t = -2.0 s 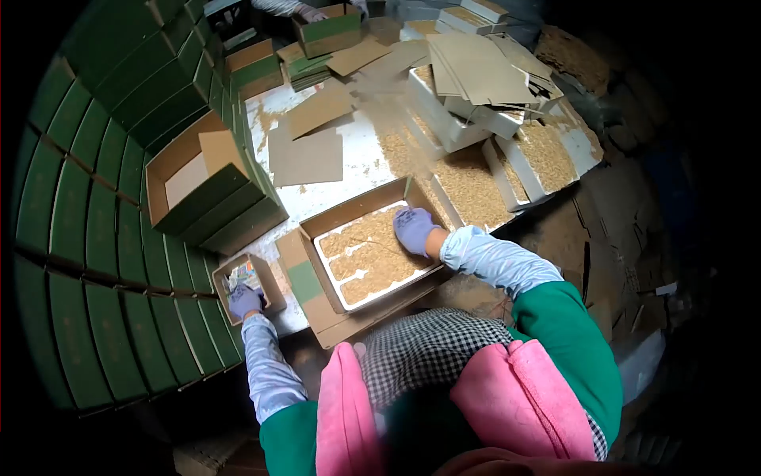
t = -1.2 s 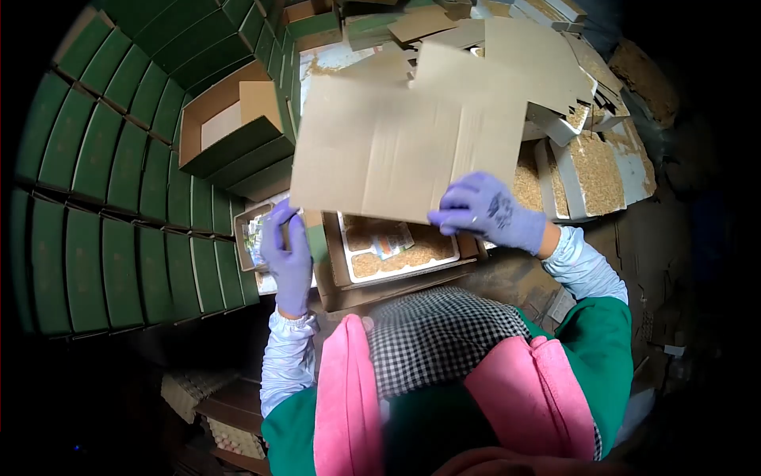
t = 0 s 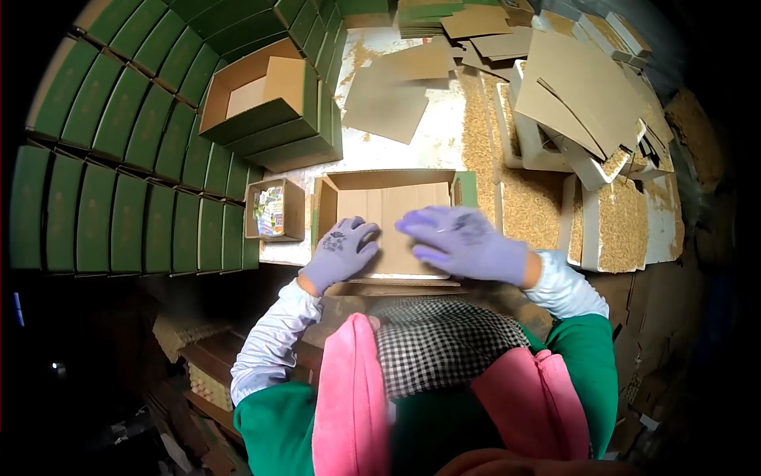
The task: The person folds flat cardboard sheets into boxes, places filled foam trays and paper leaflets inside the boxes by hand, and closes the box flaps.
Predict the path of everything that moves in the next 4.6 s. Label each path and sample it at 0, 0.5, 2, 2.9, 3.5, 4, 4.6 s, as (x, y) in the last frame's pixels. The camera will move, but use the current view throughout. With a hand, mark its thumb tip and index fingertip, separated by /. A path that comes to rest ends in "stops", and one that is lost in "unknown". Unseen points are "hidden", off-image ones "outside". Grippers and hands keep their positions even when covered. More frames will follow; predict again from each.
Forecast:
green and brown cardboard box: (388, 226) (387, 235) (240, 79) stops
green and brown cardboard box: (392, 238) (392, 238) (392, 231) (401, 214) (406, 230) (424, 201) (414, 231)
brown cardboard liner sheet: (390, 220) (377, 231) (231, 73) stops
left hand: (374, 259)/(370, 238) (347, 244)/(335, 210) (335, 268)/(323, 242) (375, 214)/(372, 167) (391, 200)/(396, 184) (319, 205)/(318, 189) (358, 200)/(348, 173)
right hand: (420, 255)/(407, 226) (415, 250)/(421, 221) (441, 286)/(470, 240) (425, 166)/(480, 133) (436, 231)/(458, 188) (353, 256)/(377, 233) (623, 255)/(628, 250)

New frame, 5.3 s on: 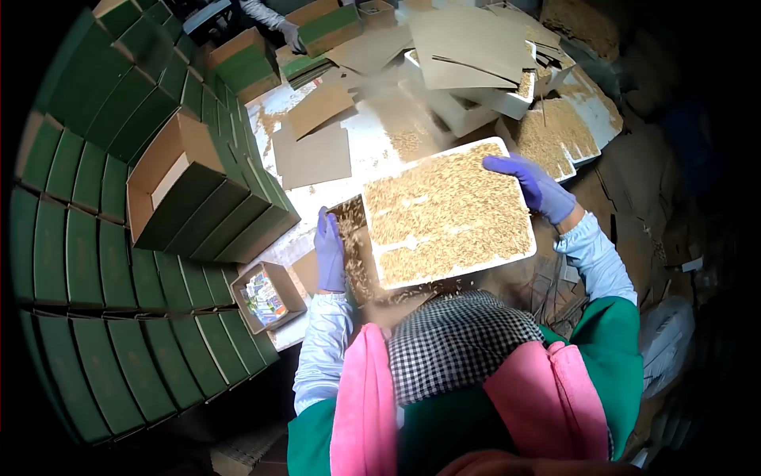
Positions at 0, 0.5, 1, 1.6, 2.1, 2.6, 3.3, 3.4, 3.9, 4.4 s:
green and brown cardboard box: (375, 256) (394, 248) (394, 248) (394, 248) (394, 248) (394, 248) (370, 235) (340, 166) (153, 165) (152, 168)
white foam tray of husks: (448, 214) (381, 253) (393, 259) (393, 259) (393, 259) hidden hidden hidden hidden hidden
brown cardboard liner sheet: (467, 48) (467, 48) (467, 48) (464, 49) (349, 183) (396, 247) (365, 238) (335, 182) (149, 159) (139, 168)
colorful paper leaflet: hidden hidden (265, 300) (379, 264) (388, 274) hidden hidden hidden hidden hidden
left hand: (330, 215)/(321, 206) (281, 265)/(289, 260) (268, 306)/(268, 306) (371, 257)/(356, 240) (272, 271)/(249, 256) (391, 267)/(381, 257) (342, 257)/(313, 235) (247, 231)/(213, 214) (164, 226)/(146, 229) (167, 234)/(139, 241)
right hand: (494, 166)/(478, 163) (409, 208)/(420, 186) (407, 194)/(410, 170) (467, 78)/(479, 44) (441, 192)/(427, 203) (426, 246)/(413, 237) (405, 209)/(405, 179) (400, 158)/(386, 151) (194, 148)/(186, 134) (216, 147)/(211, 130)

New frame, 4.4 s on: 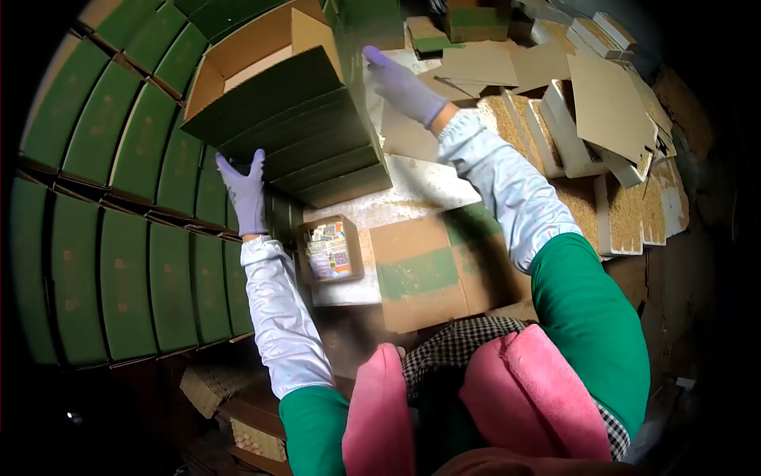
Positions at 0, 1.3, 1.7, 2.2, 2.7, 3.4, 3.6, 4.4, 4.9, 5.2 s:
green and brown cardboard box: (446, 264) (489, 239) (487, 249) (483, 225) (455, 251) (463, 243) (448, 248) (470, 242) stops
white foam tray of husks: (622, 217) (622, 217) (622, 217) (622, 217) (616, 223) (590, 236) (537, 235) (465, 246) (477, 247) (477, 247)
brown cardboard liner sheet: (609, 105) (609, 105) (609, 105) (609, 105) (609, 105) (609, 105) (609, 105) (609, 105) (609, 103) (515, 138)
colorful paper leaflet: hidden hidden hidden hidden hidden hidden hidden (327, 246) (312, 261) (474, 259)
left hand: (263, 151)/(223, 146) (485, 231)/(482, 177) (480, 225)/(485, 204) (405, 252)/(406, 244) (414, 250)/(393, 225) (416, 230)/(396, 209) (420, 220)/(406, 202) (342, 263)/(322, 261) (303, 258)/(290, 245) (473, 255)/(455, 226)
right hand: (367, 84)/(362, 64) (518, 226)/(546, 177) (533, 253)/(546, 216) (489, 268)/(487, 221) (632, 242)/(629, 255) (626, 257)/(618, 243) (587, 225)/(586, 203) (502, 226)/(504, 207) (593, 141)/(593, 107) (569, 203)/(557, 186)

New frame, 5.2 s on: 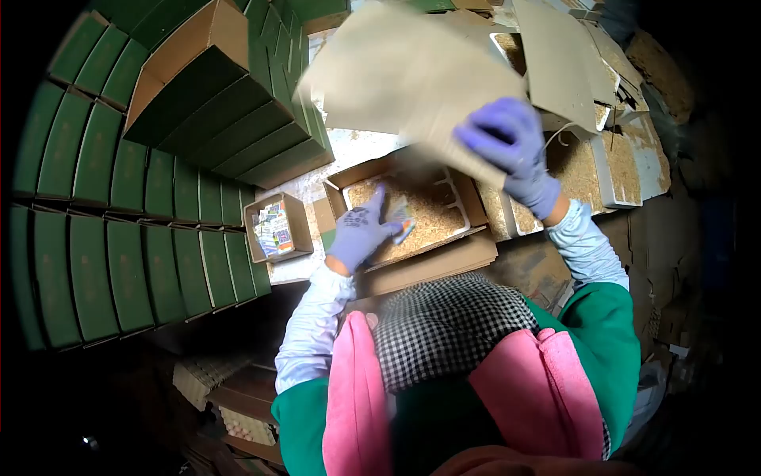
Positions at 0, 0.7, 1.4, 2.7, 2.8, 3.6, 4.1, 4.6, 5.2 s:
green and brown cardboard box: (404, 212) (404, 212) (398, 177) (179, 48) stops
green and brown cardboard box: (410, 240) (410, 240) (410, 240) (402, 231) (404, 228) (401, 210) (394, 214) (377, 212) (374, 213)
white foam tray of husks: (565, 178) (565, 178) (565, 178) (565, 178) (565, 178) (565, 178) (565, 178) (565, 178) (542, 200)
brown cardboard liner sheet: (410, 89) (403, 212) (398, 181) hidden hidden hidden hidden hidden hidden
left hand: (397, 220)/(378, 191) (382, 231)/(376, 210) (353, 208)/(341, 189) (368, 298)/(344, 261) (355, 294)/(333, 259) (391, 206)/(376, 150) (385, 232)/(375, 192) (329, 227)/(308, 199) (317, 216)/(295, 193)
right hand: (479, 150)/(454, 131) (493, 179)/(477, 162) (448, 166)/(442, 151) (466, 263)/(488, 223) (474, 259)/(496, 219) (438, 169)/(461, 133) (456, 188)/(457, 168) (363, 293)/(360, 273) (551, 219)/(550, 226)

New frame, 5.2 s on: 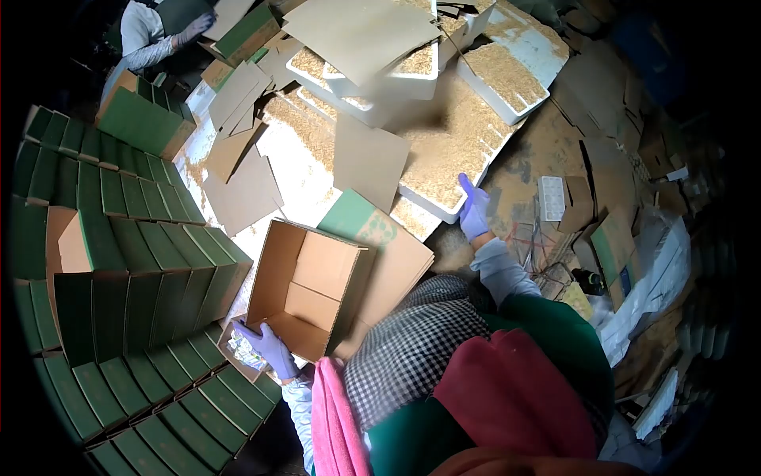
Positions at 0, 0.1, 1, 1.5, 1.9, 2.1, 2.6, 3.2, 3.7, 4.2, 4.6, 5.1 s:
green and brown cardboard box: (307, 289) (305, 291) (304, 298) (306, 276) (306, 276) (306, 276) (306, 276) (306, 276) (304, 278) (258, 258) (33, 208) (46, 280)
white foam tray of husks: (442, 170) (454, 177) (291, 275) (305, 273) (320, 268) (323, 267) (323, 267) hidden hidden hidden hidden hidden
brown cardboard liner sheet: (370, 162) (370, 162) hidden hidden hidden hidden (355, 165) (306, 274) (309, 279) (274, 249) hidden hidden
colorful paper leaflet: hidden hidden hidden hidden (245, 350) (237, 351) (270, 296) hidden hidden hidden hidden hidden
left hand: (262, 328)/(235, 321) (260, 326)/(234, 318) (243, 311)/(228, 299) (232, 344)/(233, 341) (252, 354)/(250, 356) (240, 357)/(235, 355) (266, 290)/(267, 299) (220, 355)/(212, 358) (299, 302)/(285, 297) (217, 324)/(198, 309) (83, 346)/(80, 343) (110, 349)/(101, 353)
right hand: (462, 183)/(466, 188) (485, 188)/(485, 181) (275, 258)/(282, 230) (282, 263)/(286, 237) (316, 249)/(313, 227) (302, 275)/(280, 260) (383, 186)/(387, 184) (328, 305)/(318, 305) (323, 277)/(301, 256) (289, 221)/(282, 208) (37, 143)/(38, 145) (56, 258)/(53, 241)

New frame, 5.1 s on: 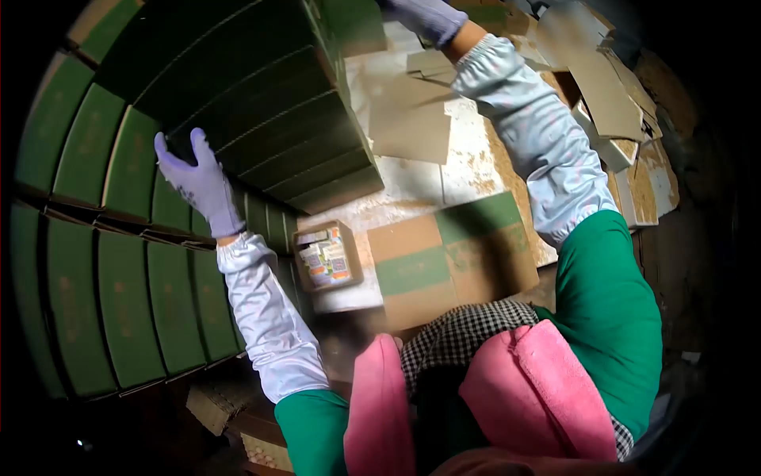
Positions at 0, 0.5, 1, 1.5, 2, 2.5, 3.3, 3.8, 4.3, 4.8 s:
green and brown cardboard box: (452, 258) (463, 251) (485, 225) (484, 242) (464, 226) (455, 245) (451, 246) (461, 254) (466, 243) (466, 243)
white foam tray of husks: (640, 193) (640, 193) (640, 193) (640, 193) (640, 193) (640, 193) (635, 224) (511, 232) (465, 248) (483, 251)
left hand: (226, 130)/(195, 129) (424, 323)/(404, 284) (487, 233)/(474, 194) (486, 262)/(487, 237) (431, 234)/(404, 191) (414, 236)/(395, 216) (401, 233)/(380, 216) (409, 218)/(396, 204) (336, 250)/(329, 245) (300, 234)/(295, 237)
right hand: outside (523, 288)/(538, 253) (521, 176)/(545, 150) (587, 224)/(598, 203) (512, 242)/(514, 220) (578, 218)/(572, 202) (653, 249)/(643, 239) (554, 207)/(555, 185) (501, 226)/(508, 194) (502, 222)/(499, 201)

